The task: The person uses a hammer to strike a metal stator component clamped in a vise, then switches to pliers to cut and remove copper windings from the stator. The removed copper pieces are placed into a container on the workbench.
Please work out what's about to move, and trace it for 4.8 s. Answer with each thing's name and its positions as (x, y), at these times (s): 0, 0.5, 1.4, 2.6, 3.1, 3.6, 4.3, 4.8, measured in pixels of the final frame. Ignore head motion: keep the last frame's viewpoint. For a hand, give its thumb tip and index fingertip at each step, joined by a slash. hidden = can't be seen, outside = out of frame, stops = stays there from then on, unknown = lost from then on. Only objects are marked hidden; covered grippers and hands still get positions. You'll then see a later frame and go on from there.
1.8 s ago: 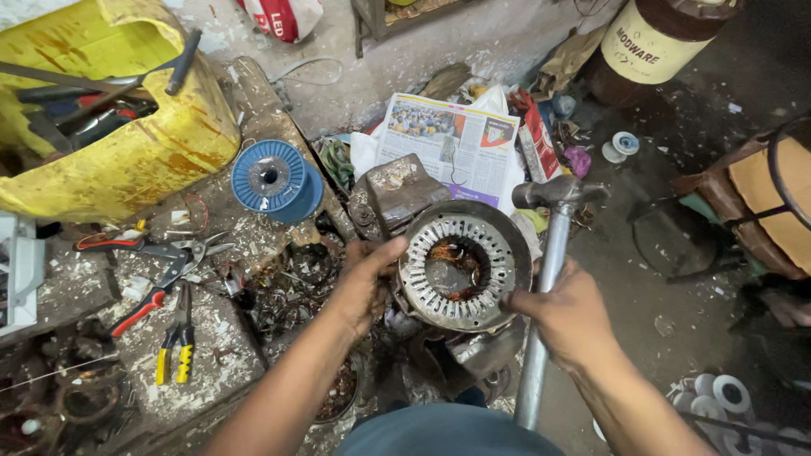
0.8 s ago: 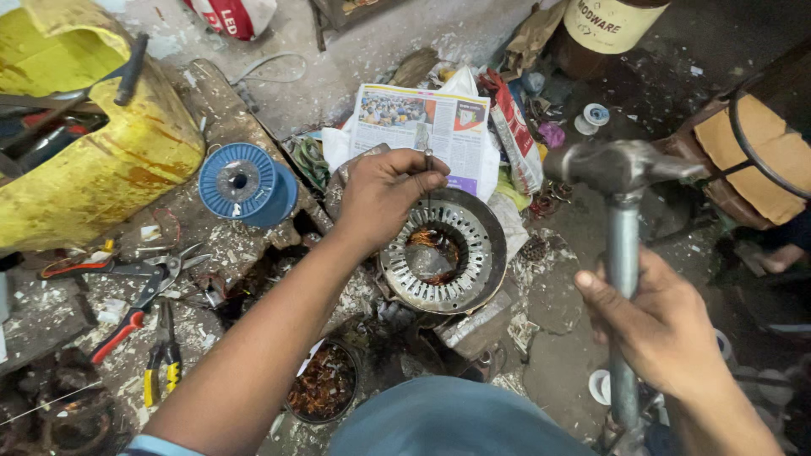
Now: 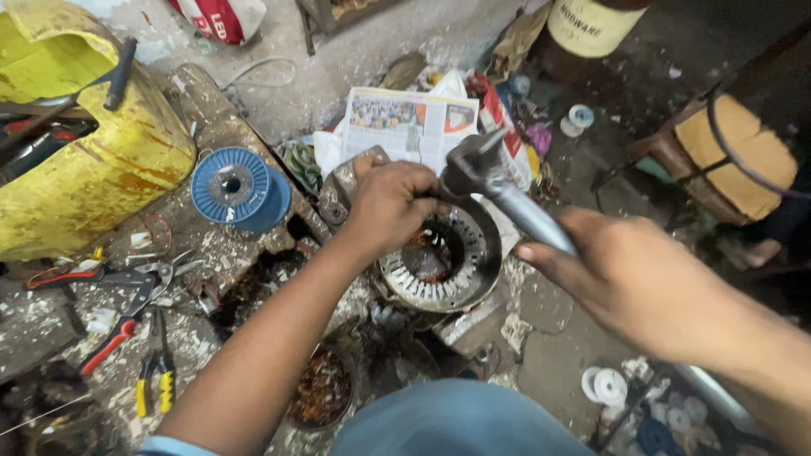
hammer with metal handle: (551, 238) (585, 236) (612, 247) (625, 245) (623, 249) (562, 242) (551, 256) (596, 259)
thin metal punch: (440, 198) (441, 212) (412, 177) (416, 201) (412, 204) (420, 214) (423, 219) (414, 191)
left hand: (443, 207)/(435, 203) (445, 219)/(444, 210) (418, 182)/(419, 170) (415, 208)/(418, 196) (410, 211)/(415, 201) (405, 217)/(416, 202) (425, 224)/(423, 212) (416, 191)/(421, 182)
right hand: (545, 268)/(581, 286) (576, 259)/(606, 273) (603, 274)/(605, 298) (618, 287)/(609, 297) (605, 295)/(600, 306) (512, 273)/(549, 260) (540, 284)/(572, 295) (585, 284)/(597, 302)

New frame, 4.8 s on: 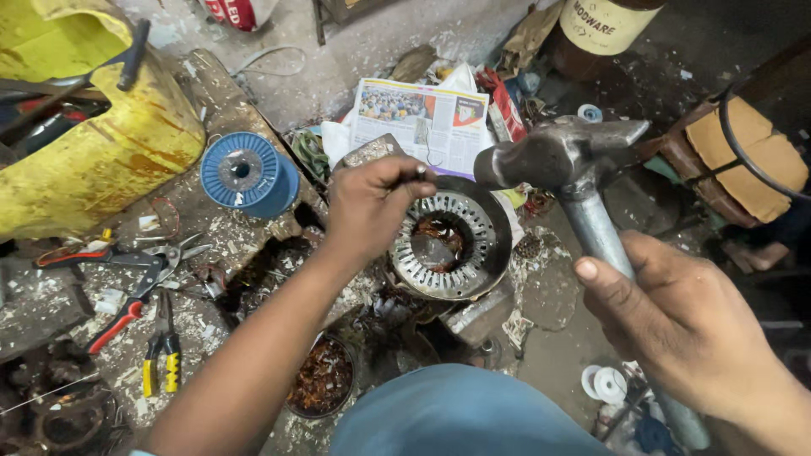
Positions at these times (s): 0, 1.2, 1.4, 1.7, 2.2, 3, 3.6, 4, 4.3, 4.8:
hammer with metal handle: (602, 247) (632, 213) (553, 241) (605, 236) (595, 250) (596, 212) (724, 201) (581, 224) (576, 257) (579, 272)
thin metal punch: (419, 177) (435, 204) (430, 206) (437, 191) (411, 207) (411, 207) (414, 208) (405, 205) (354, 173) (404, 208)
left hand: (422, 178)/(427, 169) (424, 207)/(426, 196) (429, 205)/(430, 194) (426, 206)/(433, 198) (395, 207)/(413, 200) (393, 206)/(411, 196) (398, 214)/(407, 201) (403, 216)/(404, 201) (362, 177)/(365, 172) (389, 214)/(400, 201)
right hand: (590, 272)/(601, 291) (568, 248)/(596, 265) (543, 260)/(561, 277) (593, 267)/(594, 289) (583, 285)/(590, 308) (579, 266)/(595, 276) (590, 236)/(591, 237) (563, 266)/(591, 285) (562, 284)/(579, 296) (566, 302)/(581, 317)

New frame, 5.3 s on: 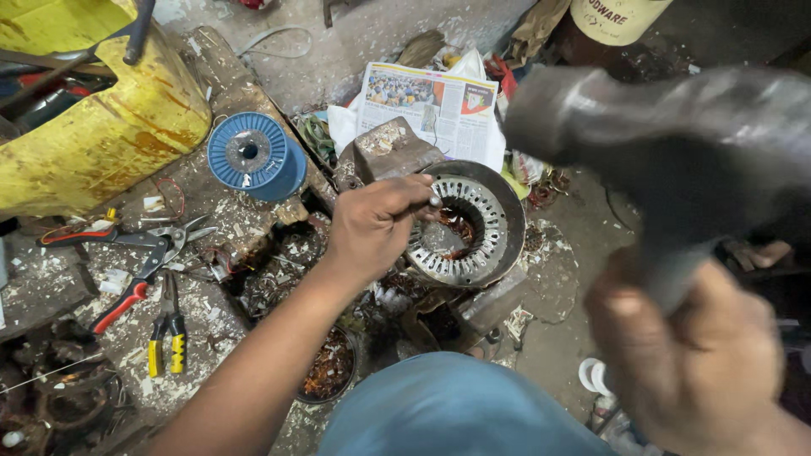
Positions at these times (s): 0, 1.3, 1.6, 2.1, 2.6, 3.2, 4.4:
hammer with metal handle: (678, 241) (747, 172) (560, 242) (519, 215) (542, 229) (551, 232) (551, 231)
thin metal punch: (431, 203) (431, 210) (425, 215) (423, 205) (358, 211) (382, 221) (428, 231)
left hand: (411, 202)/(426, 194) (412, 208)/(420, 201) (416, 215)/(419, 209) (424, 210)/(429, 208) (358, 213)/(359, 201) (379, 222)/(378, 213) (420, 239)/(433, 224)
right hand: (605, 276)/(600, 289) (616, 237)/(621, 247) (540, 257)/(562, 258) (496, 243)/(518, 226) (512, 255)/(525, 234) (516, 251)/(532, 228) (513, 250)/(528, 239)

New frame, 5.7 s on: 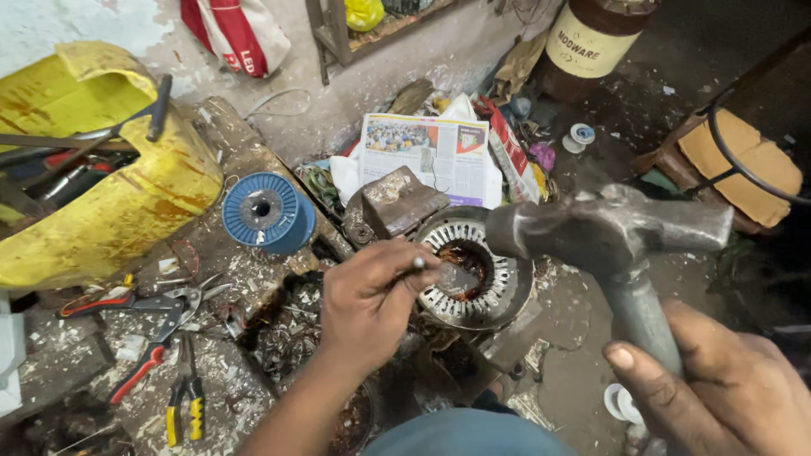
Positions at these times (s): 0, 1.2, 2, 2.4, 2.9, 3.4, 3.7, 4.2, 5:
hammer with metal handle: (640, 317) (631, 380) outside (657, 356) (665, 356) (689, 330) (606, 281) (632, 277) (639, 332)
thin metal punch: (417, 267) hidden (509, 306) (510, 288) (479, 201) (498, 216) (497, 218) (487, 221) (396, 219)
left hand: (429, 274)/(433, 265) (500, 302)/(504, 302) (495, 309)/(503, 302) (498, 279)/(522, 284) (487, 209)/(486, 204) (497, 222)/(497, 213) (492, 234)/(493, 221) (485, 231)/(484, 215) (408, 228)/(410, 213)
right hand: (615, 353)/(625, 343) (629, 411)/(644, 369) (604, 396)/(623, 391) (633, 400)/(649, 402) (646, 391)/(648, 397) (660, 369)/(672, 376) (589, 299)/(617, 319) (608, 298)/(639, 321) (619, 353)/(639, 375)

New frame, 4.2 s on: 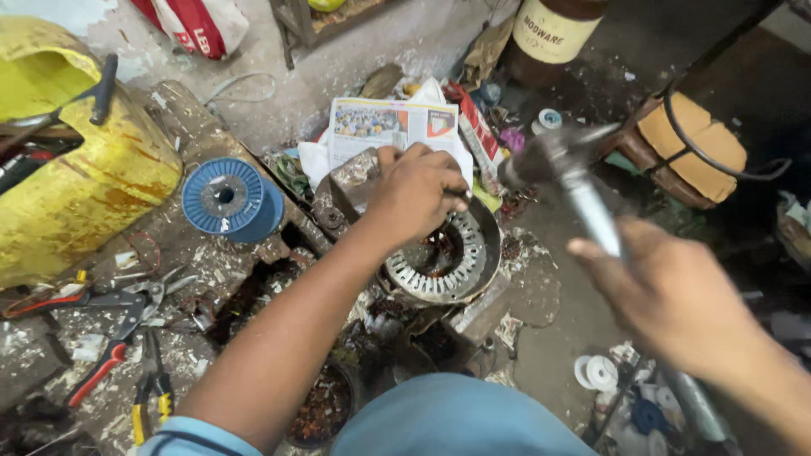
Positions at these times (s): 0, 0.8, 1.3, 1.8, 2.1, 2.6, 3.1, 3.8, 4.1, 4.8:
hammer with metal handle: (604, 241) (613, 295) (611, 298) (593, 296) (598, 305) (605, 311) (624, 315) (698, 323) (613, 343) (615, 354)
thin metal punch: (464, 196) (373, 195) (386, 206) (406, 258) (399, 268) (449, 267) (478, 276) (494, 288) (487, 293) (479, 291)
left hand: (462, 207)/(461, 191) (385, 204)/(386, 188) (391, 216)/(395, 201) (411, 266)/(413, 263) (405, 271)/(408, 267) (450, 272)/(458, 268) (462, 278)/(478, 270) (463, 296)/(488, 284) (469, 288)/(477, 289) (461, 299)/(471, 288)
right hand: (583, 262)/(612, 282) (595, 316)/(614, 336) (599, 325)/(617, 330) (584, 326)/(602, 332) (590, 335)/(599, 328) (597, 342)/(613, 340) (615, 350)/(629, 341) (619, 352)/(630, 334) (606, 352)/(619, 337) (584, 372)/(594, 352)

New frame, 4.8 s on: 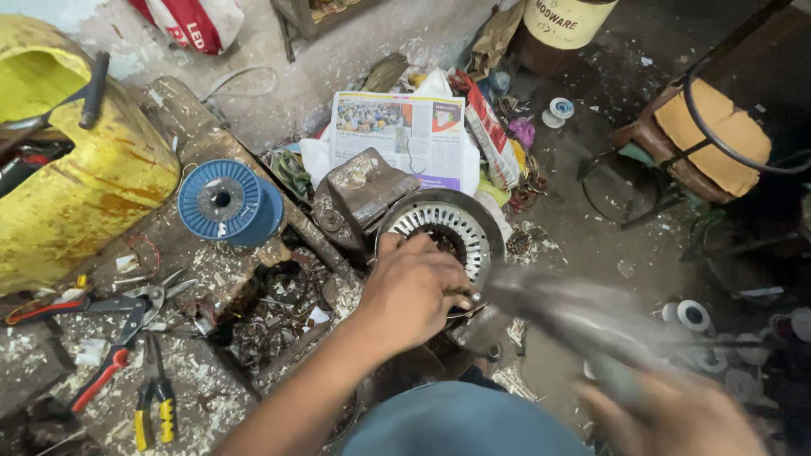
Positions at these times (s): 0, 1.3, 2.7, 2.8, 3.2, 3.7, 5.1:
round metal stator with copper windings: (442, 248) (442, 248) outside outside outside (262, 419) (93, 419)
hammer with metal handle: (608, 365) (638, 341) (559, 332) (530, 339) (366, 392) (345, 343) (148, 310)
thin metal punch: (470, 298) (401, 230) hidden hidden hidden hidden hidden
yellow-handled pliers: (155, 396) (155, 396) (155, 396) (155, 396) (155, 396) (155, 396) outside
left hand: (452, 306)/(462, 294) (406, 238)/(409, 227) outside outside outside (185, 436)/(211, 433) outside
right hand: (576, 384)/(587, 361) (616, 369)/(627, 364) (564, 362)/(571, 357) (539, 374)/(548, 360) (335, 432)/(338, 384) (330, 367)/(343, 362) (113, 314)/(127, 292)

